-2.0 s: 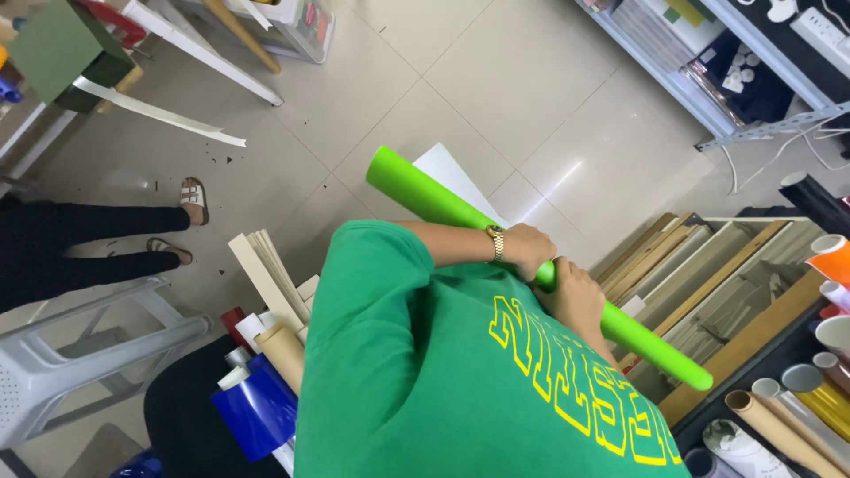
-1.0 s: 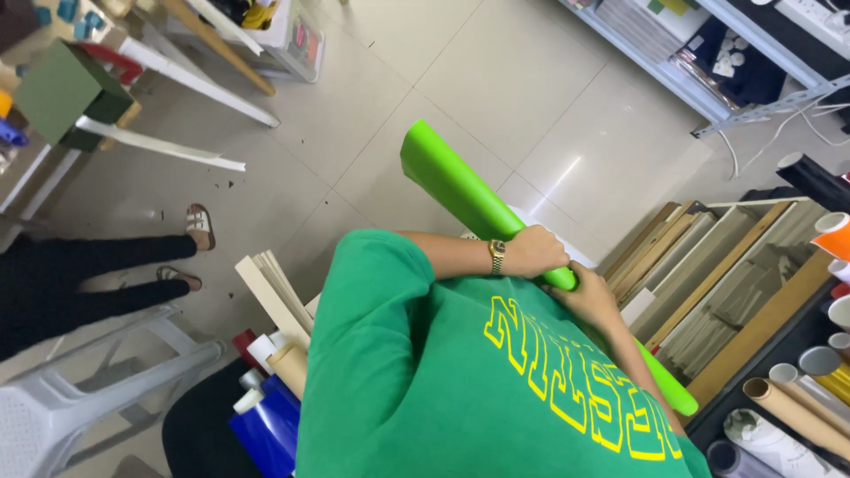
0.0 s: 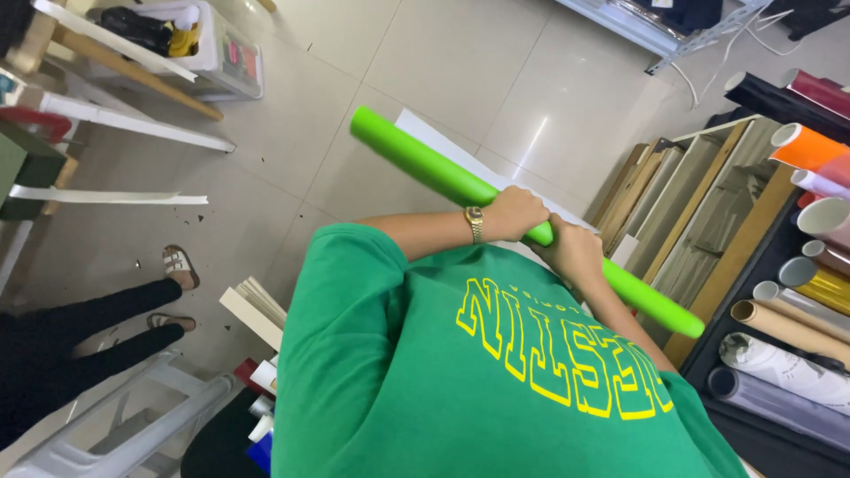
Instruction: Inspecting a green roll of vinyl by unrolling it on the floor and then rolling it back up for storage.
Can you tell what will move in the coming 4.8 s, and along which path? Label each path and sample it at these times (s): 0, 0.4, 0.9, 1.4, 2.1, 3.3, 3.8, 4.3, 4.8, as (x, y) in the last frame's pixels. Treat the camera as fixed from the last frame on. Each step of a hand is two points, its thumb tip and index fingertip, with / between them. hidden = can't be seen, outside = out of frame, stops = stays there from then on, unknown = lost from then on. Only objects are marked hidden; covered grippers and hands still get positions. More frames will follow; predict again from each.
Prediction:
green vinyl roll: (534, 228) (534, 232) (520, 227) (511, 230) (506, 224) (508, 231) (495, 218) (484, 222) (494, 235)
left hand: (526, 225)/(538, 218) (525, 226)/(535, 225) (508, 230)/(523, 222) (499, 232)/(510, 223) (499, 222)/(508, 214) (498, 237)/(511, 224) (494, 226)/(509, 216) (493, 232)/(503, 221) (492, 247)/(503, 235)
right hand: (534, 251)/(547, 222) (526, 250)/(538, 228) (523, 256)/(532, 227) (511, 251)/(523, 227) (505, 244)/(513, 217) (508, 250)/(514, 227) (506, 247)/(514, 221) (501, 255)/(510, 224) (504, 264)/(514, 238)

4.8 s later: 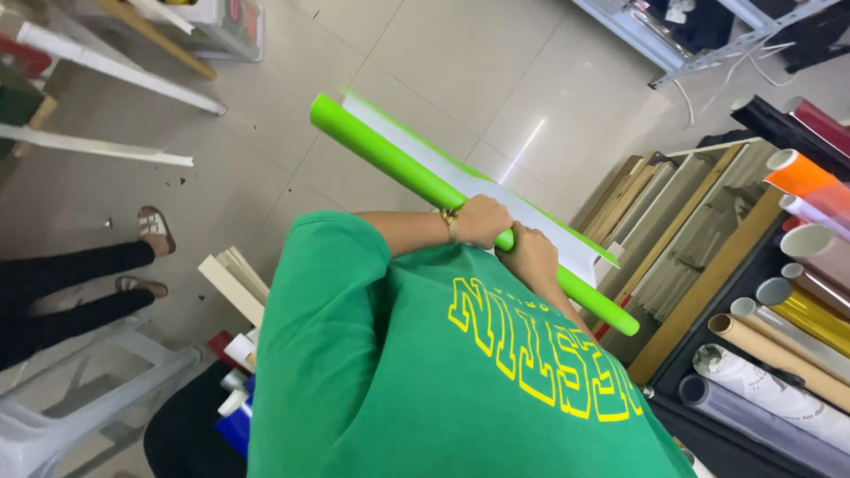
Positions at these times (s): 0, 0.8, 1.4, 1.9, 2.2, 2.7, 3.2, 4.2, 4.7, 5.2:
green vinyl roll: (491, 230) (499, 233) (496, 227) (516, 229) (513, 230) (538, 244) (541, 239) (554, 204) (578, 157) (583, 143)
left hand: (489, 241)/(500, 230) (485, 237)/(501, 228) (490, 237)/(494, 225) (499, 232)/(513, 219) (502, 240)/(506, 223) (521, 245)/(531, 232) (529, 244)/(533, 234) (531, 156)/(579, 150) (535, 114)/(532, 84) (605, 114)/(605, 122)
right hand: (499, 259)/(511, 235) (503, 254)/(512, 237) (509, 246)/(522, 226) (524, 246)/(532, 228) (526, 242)/(533, 222) (548, 256)/(558, 242) (553, 264)/(563, 243) (563, 244)/(574, 238) (565, 233)/(574, 223) (546, 220)/(548, 200)

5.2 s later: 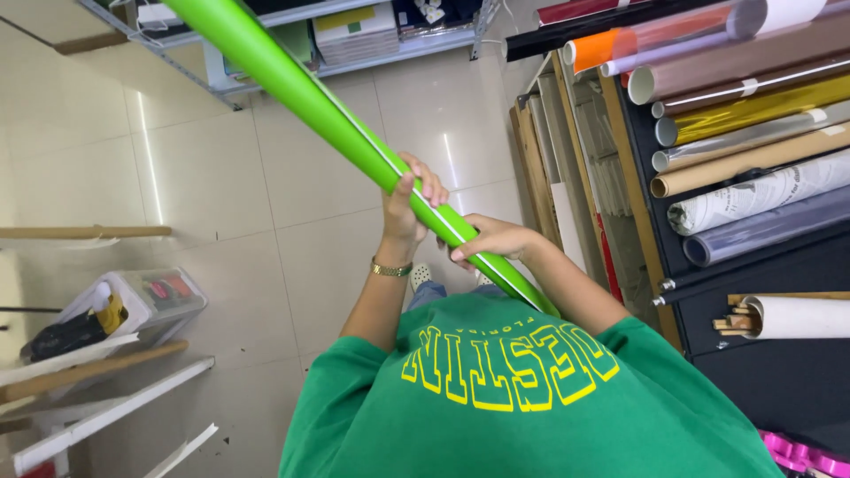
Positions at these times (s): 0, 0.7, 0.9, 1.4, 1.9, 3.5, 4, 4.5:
green vinyl roll: (418, 197) (282, 181) (310, 180) (283, 195) (313, 207) (409, 278) (399, 293) (385, 261)
left hand: (405, 175)/(414, 175) (199, 165)/(229, 162) (208, 163)/(245, 159) (233, 204)/(240, 175) (294, 193)/(299, 181) unknown
right hand: (452, 260)/(443, 243) (628, 190)/(657, 178) (672, 171)/(623, 134) (618, 187)/(557, 164) (560, 210)/(527, 175) (528, 344)/(500, 322) (523, 345)/(486, 318) (497, 330)/(476, 295)

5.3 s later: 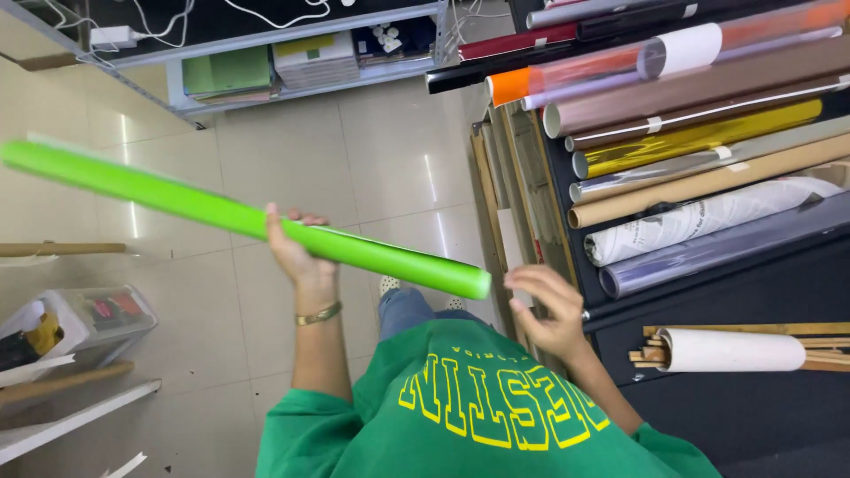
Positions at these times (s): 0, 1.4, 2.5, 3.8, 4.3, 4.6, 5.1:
green vinyl roll: (266, 226) (225, 125) (202, 129) (211, 89) (180, 142) (225, 84) (220, 116)
left hand: (276, 208)/(287, 211) (218, 124)/(214, 99) (143, 136)/(152, 113) (142, 51)/(176, 40) (84, 145)/(110, 109) (149, 30)/(171, 11) (158, 110)/(160, 86)
right hand: (503, 300)/(498, 286) (472, 284)/(433, 199) (469, 243)/(413, 201) (420, 277)/(428, 286) (465, 275)/(425, 223) (427, 273)/(425, 283) (468, 262)/(411, 222)

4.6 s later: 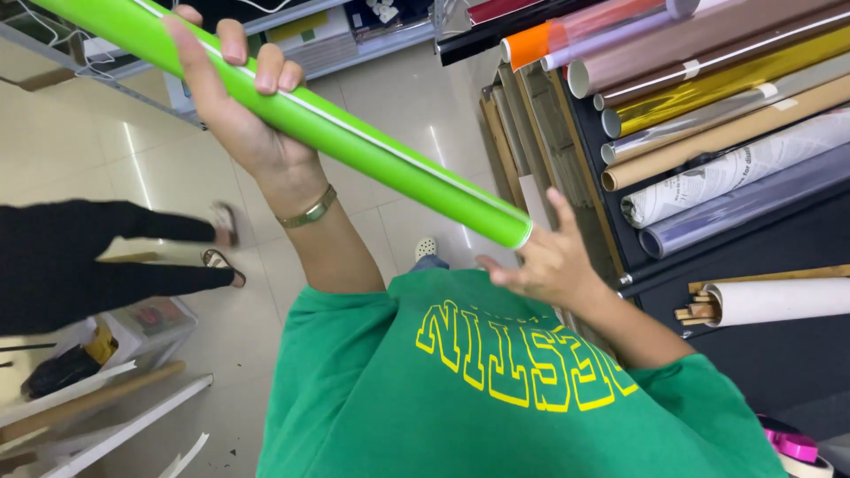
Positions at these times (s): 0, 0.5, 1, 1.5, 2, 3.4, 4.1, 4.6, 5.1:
green vinyl roll: (259, 93) (262, 129) (284, 85) (343, 109) (327, 123) (494, 226) (469, 257) (464, 232) (415, 199)
left hand: (174, 45)/(191, 20) (208, 136)/(205, 109) (244, 41)/(258, 67) (323, 57)/(308, 65) (315, 79)/(302, 80) (441, 305)/(444, 292) (444, 299)/(436, 299) (446, 274)/(440, 278) (414, 223)/(412, 219)
right hand: (477, 258)/(485, 273) (525, 245)/(455, 208) (521, 253)/(540, 218) (506, 214)/(521, 201) (477, 267)/(465, 261) (609, 77)/(545, 73) (545, 180)/(493, 145) (601, 105)/(588, 88) (583, 129)/(575, 109)

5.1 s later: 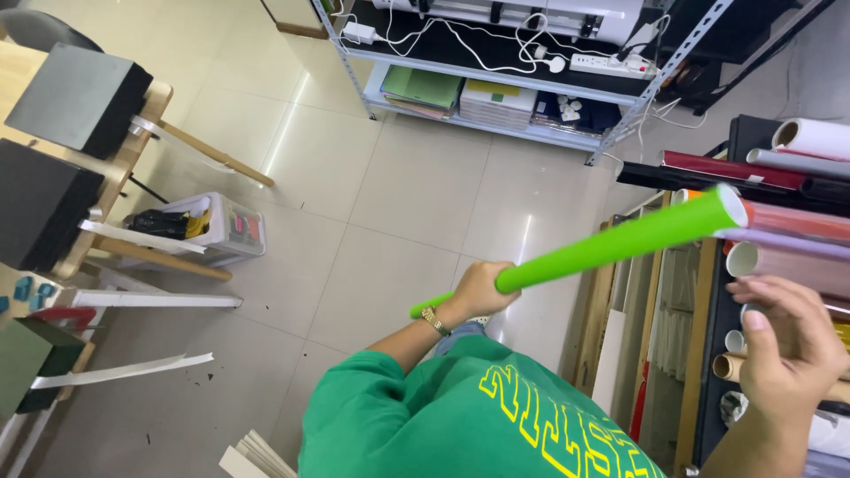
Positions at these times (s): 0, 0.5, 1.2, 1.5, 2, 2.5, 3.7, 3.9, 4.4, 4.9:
green vinyl roll: (531, 274) (497, 241) (494, 245) (504, 231) (501, 231) (523, 229) (566, 354) (555, 357) (549, 355) (536, 342)
left hand: (518, 292)/(519, 287) (503, 248)/(497, 246) (504, 217)/(499, 227) (500, 199)/(493, 211) (506, 196)/(498, 210) (507, 209)/(502, 220) (413, 312)/(422, 319) (386, 308)/(388, 303) (388, 288)/(386, 293) (384, 255)/(373, 274)
right hand: (751, 310)/(752, 289) (672, 324)/(667, 304) (637, 379)/(628, 351) (638, 397)/(643, 376) (685, 415)/(712, 380) (720, 334)/(746, 322) (754, 374)/(762, 370) (743, 391)/(750, 389) (723, 404)/(729, 403) (712, 425)/(725, 415)

